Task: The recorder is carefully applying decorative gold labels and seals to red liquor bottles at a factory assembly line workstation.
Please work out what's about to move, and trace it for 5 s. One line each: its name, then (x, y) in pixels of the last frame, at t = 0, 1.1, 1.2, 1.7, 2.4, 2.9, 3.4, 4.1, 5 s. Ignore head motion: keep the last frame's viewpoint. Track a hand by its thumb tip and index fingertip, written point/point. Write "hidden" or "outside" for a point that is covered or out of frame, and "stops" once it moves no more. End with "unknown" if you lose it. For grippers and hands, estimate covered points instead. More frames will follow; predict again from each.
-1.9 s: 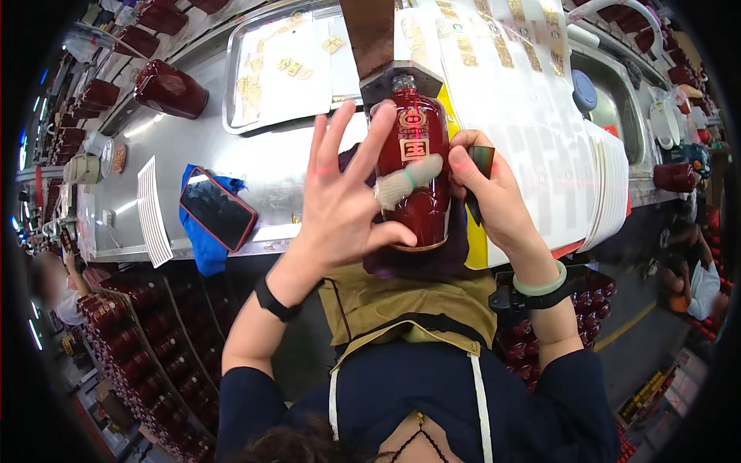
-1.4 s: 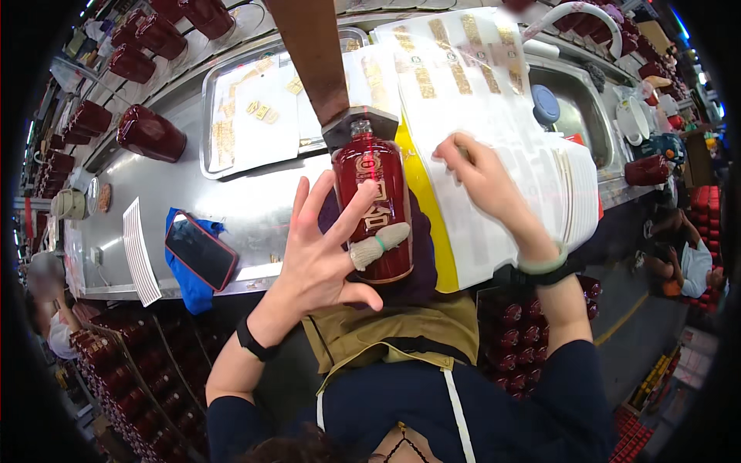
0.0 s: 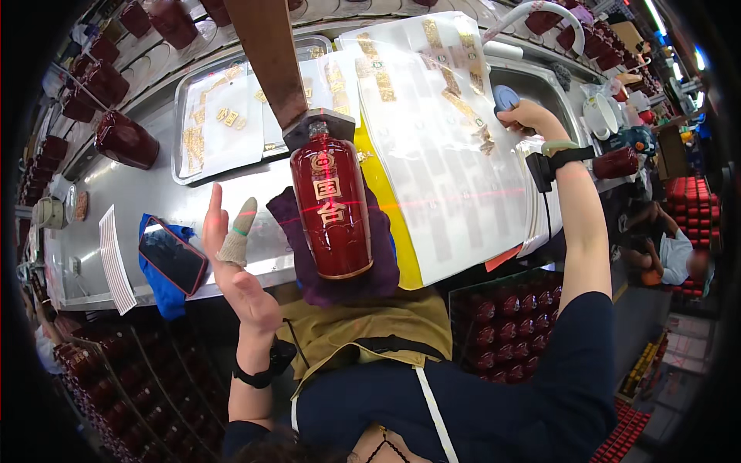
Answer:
dark green scraper card: hidden hidden hidden (431, 250) (414, 217) (415, 218) (414, 217) stops
gold band label with round green seal: (472, 120) (496, 127) (488, 138) (322, 323) (329, 244) stops
left hand: (235, 280)/(240, 200) (225, 258)/(258, 192) (228, 232)/(273, 177) (317, 278)/(324, 235) (301, 225)/(300, 203) (313, 236)/(305, 210) stops
right hand: (494, 117)/(500, 123) (506, 113)/(509, 119) (492, 120)/(495, 127) (388, 274)/(395, 267) (377, 226)/(387, 221) (380, 222)/(388, 221) (379, 221)/(385, 220) stops

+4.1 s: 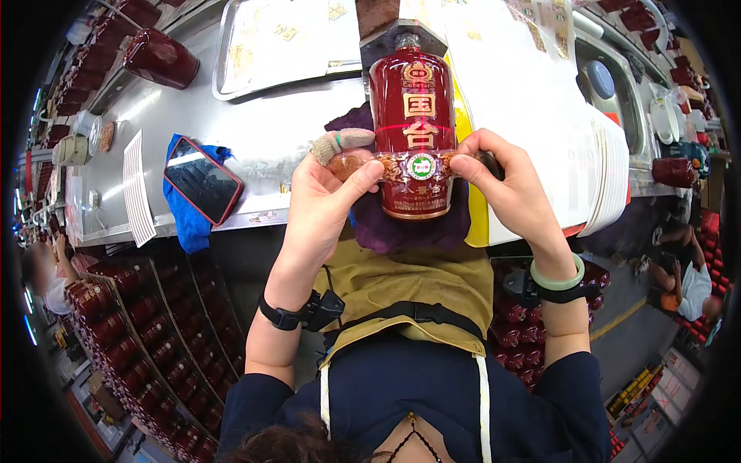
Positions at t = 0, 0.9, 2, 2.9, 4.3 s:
left hand: (377, 167)/(368, 136) (379, 165)/(368, 135) (377, 165)/(367, 136) (384, 167)/(367, 133) (424, 208)/(370, 134)
right hand: (451, 161)/(456, 164) (449, 161)/(456, 164) (449, 161)/(455, 164) (486, 155)/(483, 133) (416, 222)/(458, 123)

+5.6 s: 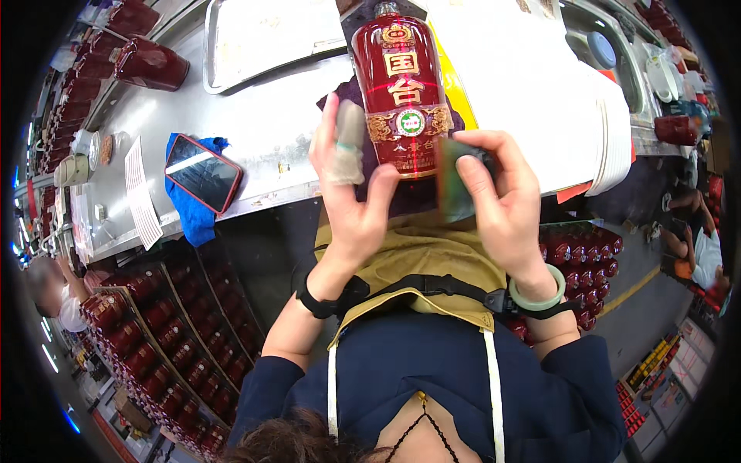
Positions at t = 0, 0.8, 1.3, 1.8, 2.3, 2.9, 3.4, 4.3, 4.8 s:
dark green scraper card: (463, 178) (468, 151) (471, 133) (472, 133) (473, 133) (460, 137) (447, 142) (472, 116) (424, 170)
gold band label with round green seal: (410, 122) (411, 124) (404, 129) (409, 135) (411, 135) (410, 134) (394, 135) (404, 129) (405, 132)
left hand: (401, 167)/(361, 110) (409, 169)/(375, 114) (402, 141)/(346, 86) (388, 125)/(363, 85) (390, 124)/(355, 81) (386, 126)/(351, 84) (418, 178)/(358, 99) (404, 169)/(399, 125) (407, 167)/(361, 98)
right hand: (464, 160)/(462, 143) (478, 120)/(474, 105) (425, 122)/(435, 99) (421, 126)/(436, 99) (428, 125)/(435, 98) (466, 118)/(468, 104) (460, 113)/(461, 99) (478, 127)/(477, 105) (466, 173)/(450, 161)

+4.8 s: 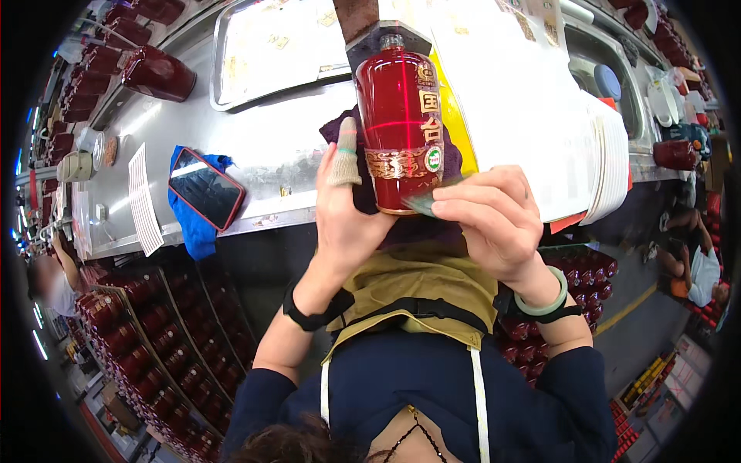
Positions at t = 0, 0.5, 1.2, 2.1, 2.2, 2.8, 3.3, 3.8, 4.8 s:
red liquor bottle with gold characters: (401, 127) (404, 125) (405, 117) (427, 113) (436, 121) (426, 113) (414, 129) (412, 118) (400, 121)
dark green scraper card: (421, 204) (489, 156) (474, 148) (475, 160) (499, 152) (400, 201) (392, 209) (384, 217) (390, 209)
gold band label with round green seal: (405, 162) (409, 162) (415, 158) (438, 163) (442, 164) (436, 154) (430, 145) (428, 142) (401, 149)
left hand: (405, 196)/(363, 127) (431, 177)/(369, 108) (390, 149)/(356, 98) (429, 190)/(409, 141) (442, 192)/(420, 140) (451, 189)/(394, 121) (439, 190)/(379, 121) (441, 187)/(383, 123) (410, 192)/(358, 130)
right hand: (462, 207)/(447, 197) (490, 158)/(499, 136) (433, 148)/(448, 119) (464, 153)/(466, 133) (488, 143)/(488, 118) (410, 174)/(390, 162) (396, 134)/(369, 115) (395, 183)/(382, 178) (431, 140)/(414, 134)

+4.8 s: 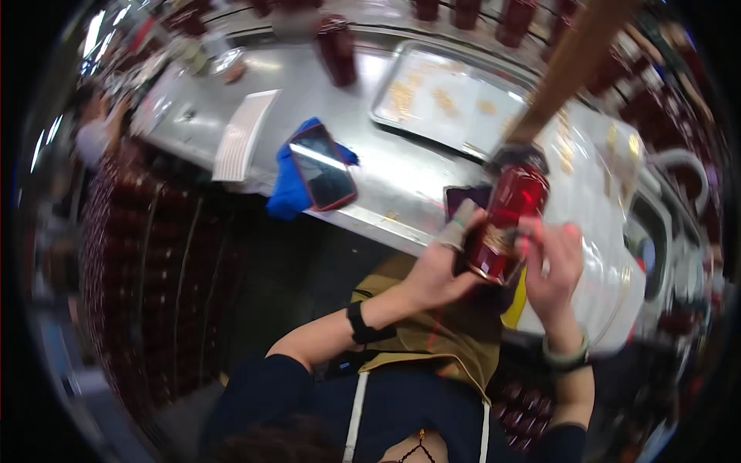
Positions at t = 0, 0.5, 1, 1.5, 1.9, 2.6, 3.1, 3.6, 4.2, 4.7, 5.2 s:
dark green scraper card: (482, 275) (484, 274) (551, 183) (520, 240) (481, 307) (539, 267) (534, 270) (555, 281) (532, 276) (496, 275) (516, 279)
left hand: (486, 273)/(479, 210) (478, 276)/(478, 213) (473, 274)/(479, 212) (468, 272)/(478, 216) (471, 273)/(483, 256) (468, 266)/(509, 263) (460, 273)/(481, 259) (508, 259)/(500, 209) (502, 286)/(500, 210) (479, 273)/(491, 208) (478, 275)/(496, 222)
right hand: (528, 244)/(525, 235) (502, 294)/(495, 287) (551, 196)/(555, 184) (528, 264)/(524, 255) (509, 301)/(516, 287) (549, 262)/(557, 251) (537, 280)/(546, 269) (553, 287)/(564, 282) (537, 287)/(543, 279) (520, 294)/(519, 277) (514, 297)/(513, 281)

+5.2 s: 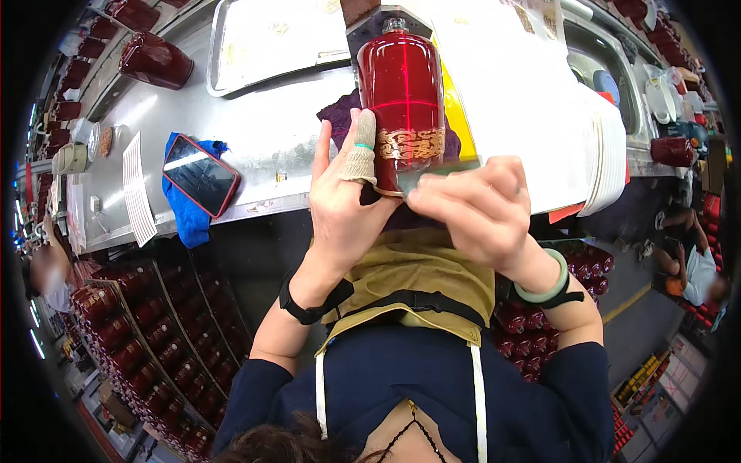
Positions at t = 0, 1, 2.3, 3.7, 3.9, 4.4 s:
dark green scraper card: (434, 176) hidden outside (434, 114) (382, 225) (397, 218)
left hand: (399, 186)/(375, 120) (396, 180)/(373, 127) (422, 191)/(368, 111) (399, 182)/(355, 111) (398, 189)/(355, 114) (391, 185)/(375, 123)
right hand: (445, 198)/(428, 182) (423, 186)/(407, 177) (421, 1)/outside (452, 123)/(447, 108) (421, 228)/(405, 226) (427, 224)/(415, 220)

